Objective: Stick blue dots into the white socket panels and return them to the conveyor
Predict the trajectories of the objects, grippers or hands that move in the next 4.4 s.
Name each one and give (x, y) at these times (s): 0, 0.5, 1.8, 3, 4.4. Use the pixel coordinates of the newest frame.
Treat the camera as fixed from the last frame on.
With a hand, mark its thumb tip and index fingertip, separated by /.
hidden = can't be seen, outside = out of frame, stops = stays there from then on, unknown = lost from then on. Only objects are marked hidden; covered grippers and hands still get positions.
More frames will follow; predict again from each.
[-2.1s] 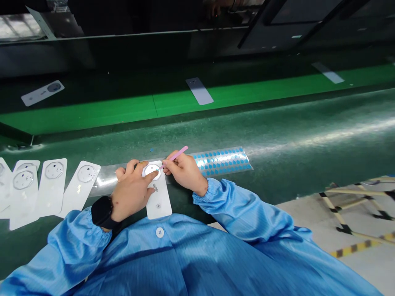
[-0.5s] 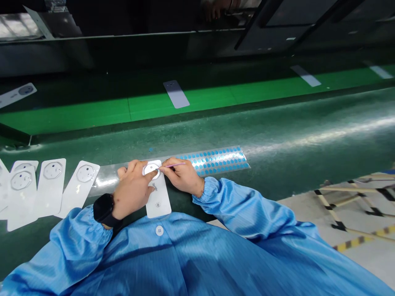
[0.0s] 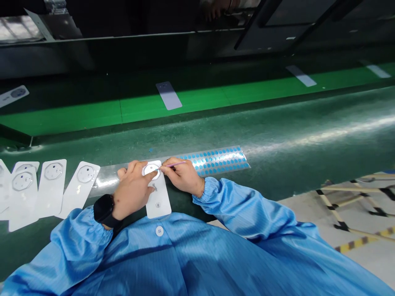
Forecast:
pink tweezers: (173, 164) (180, 152) (197, 134) (183, 146) (182, 143)
white socket panel: (157, 189) (157, 189) (49, 103) stops
white socket panel: (169, 95) (169, 95) (143, 92) (151, 192) (114, 192)
left hand: (148, 187)/(156, 173) (145, 186)/(146, 167) (149, 92)/(141, 87) (148, 183)/(147, 167) (126, 186)/(124, 161)
right hand: (160, 167)/(159, 172) (165, 153)/(168, 157) (190, 130)/(185, 137) (173, 151)/(178, 155) (165, 143)/(171, 149)

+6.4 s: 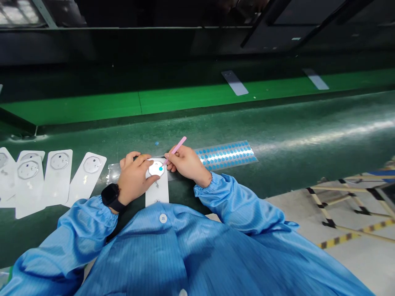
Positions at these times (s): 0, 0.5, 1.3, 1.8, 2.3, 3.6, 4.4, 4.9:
pink tweezers: (175, 150) (175, 150) (176, 150) (175, 151) (174, 151) (177, 161) (177, 166) (176, 167)
left hand: (155, 175)/(153, 165) (155, 175)/(152, 164) (155, 175)/(152, 164) (155, 175)/(152, 164) (155, 176)/(159, 172) stops
right hand: (164, 155)/(167, 159) (164, 156)/(167, 159) (164, 155)/(167, 159) (164, 156)/(166, 159) (164, 157)/(166, 159) (164, 164)/(164, 169) (165, 167)/(167, 172) (165, 167)/(166, 172)

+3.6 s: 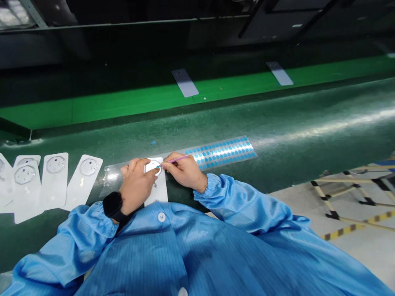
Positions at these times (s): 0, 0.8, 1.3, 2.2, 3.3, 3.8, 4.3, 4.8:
pink tweezers: (175, 160) (175, 165) (174, 166) (175, 166) hidden hidden (251, 124) (191, 137)
white socket panel: (156, 183) (156, 183) (157, 183) (157, 183) (147, 171) (60, 85) outside outside
white socket panel: (185, 82) (185, 82) (185, 82) (185, 82) (185, 82) (185, 82) (163, 115) (129, 167)
left hand: (153, 175)/(158, 170) (154, 175)/(158, 170) (153, 175)/(158, 171) (153, 175)/(158, 170) (139, 155)/(140, 141) (106, 81)/(88, 76) unknown

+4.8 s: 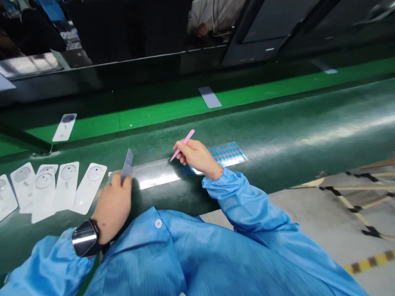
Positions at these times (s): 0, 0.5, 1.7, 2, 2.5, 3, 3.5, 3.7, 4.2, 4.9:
pink tweezers: (183, 145) (191, 154) (179, 155) (177, 155) (176, 153) (162, 151) stops
white socket panel: (127, 167) (144, 188) (149, 184) stops
blue dot sticker: hidden hidden hidden (166, 171) (163, 171) (152, 169) stops
left hand: (119, 190)/(128, 179) (145, 195)/(150, 179) (153, 188)/(151, 175) (153, 188)/(150, 177) (153, 189)/(150, 178) (154, 190)/(150, 179) (154, 190)/(149, 179) (154, 190)/(149, 180) (154, 190)/(149, 179) (154, 189)/(153, 173)
right hand: (173, 144)/(174, 152) (180, 160)/(184, 158) (167, 160)/(172, 161) (167, 160)/(170, 162) (161, 156)/(169, 160) (153, 156)/(156, 160) stops

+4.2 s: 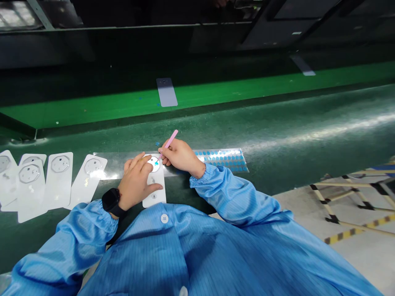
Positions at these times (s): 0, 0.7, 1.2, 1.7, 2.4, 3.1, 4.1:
pink tweezers: (168, 144) (168, 144) (171, 152) (173, 157) (173, 159) (186, 144) (182, 137)
white socket panel: (154, 180) (153, 180) (153, 180) (153, 180) (153, 180) (151, 178) (128, 90)
white socket panel: (167, 92) (167, 92) (167, 92) (167, 92) (167, 92) (167, 92) (100, 85)
left hand: (157, 185)/(152, 173) (157, 184)/(157, 167) (157, 185)/(157, 167) (157, 185)/(157, 168) (157, 184)/(158, 168) (155, 183)/(151, 161) (104, 99)/(99, 94)
right hand: (158, 150)/(161, 154) (157, 151)/(160, 153) (158, 156)/(162, 159) (160, 160)/(160, 165) (160, 162)/(161, 166) (171, 143)/(172, 147) (172, 136)/(172, 140)

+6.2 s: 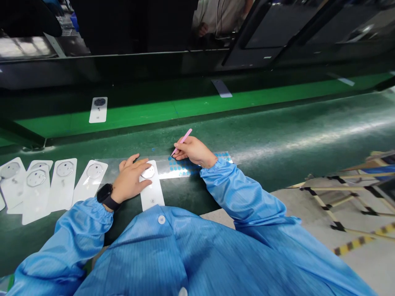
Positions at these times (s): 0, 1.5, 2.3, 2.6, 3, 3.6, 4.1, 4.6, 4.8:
pink tweezers: (181, 142) (162, 152) (163, 153) (166, 158) (167, 162) (167, 165) (168, 164) (177, 148) (182, 142)
white socket panel: (151, 186) (151, 185) (152, 186) (152, 185) (152, 184) (151, 185) (152, 184) (152, 185) (139, 153)
blue dot sticker: hidden (152, 170) hidden hidden hidden hidden hidden (149, 170) (133, 142)
left hand: (148, 181)/(151, 168) (148, 182)/(149, 171) (148, 182)/(152, 174) (148, 182)/(153, 174) (149, 182)/(153, 176) (148, 182)/(153, 175) (149, 181)/(153, 176) (146, 179)/(149, 167) (130, 146)/(130, 135)
right hand: (170, 146)/(175, 149) (153, 158)/(155, 160) (153, 158)/(156, 160) (155, 163)/(158, 165) (155, 166)/(157, 170) (155, 168)/(158, 172) (155, 168)/(158, 171) (165, 148)/(169, 151) (172, 139)/(175, 144)

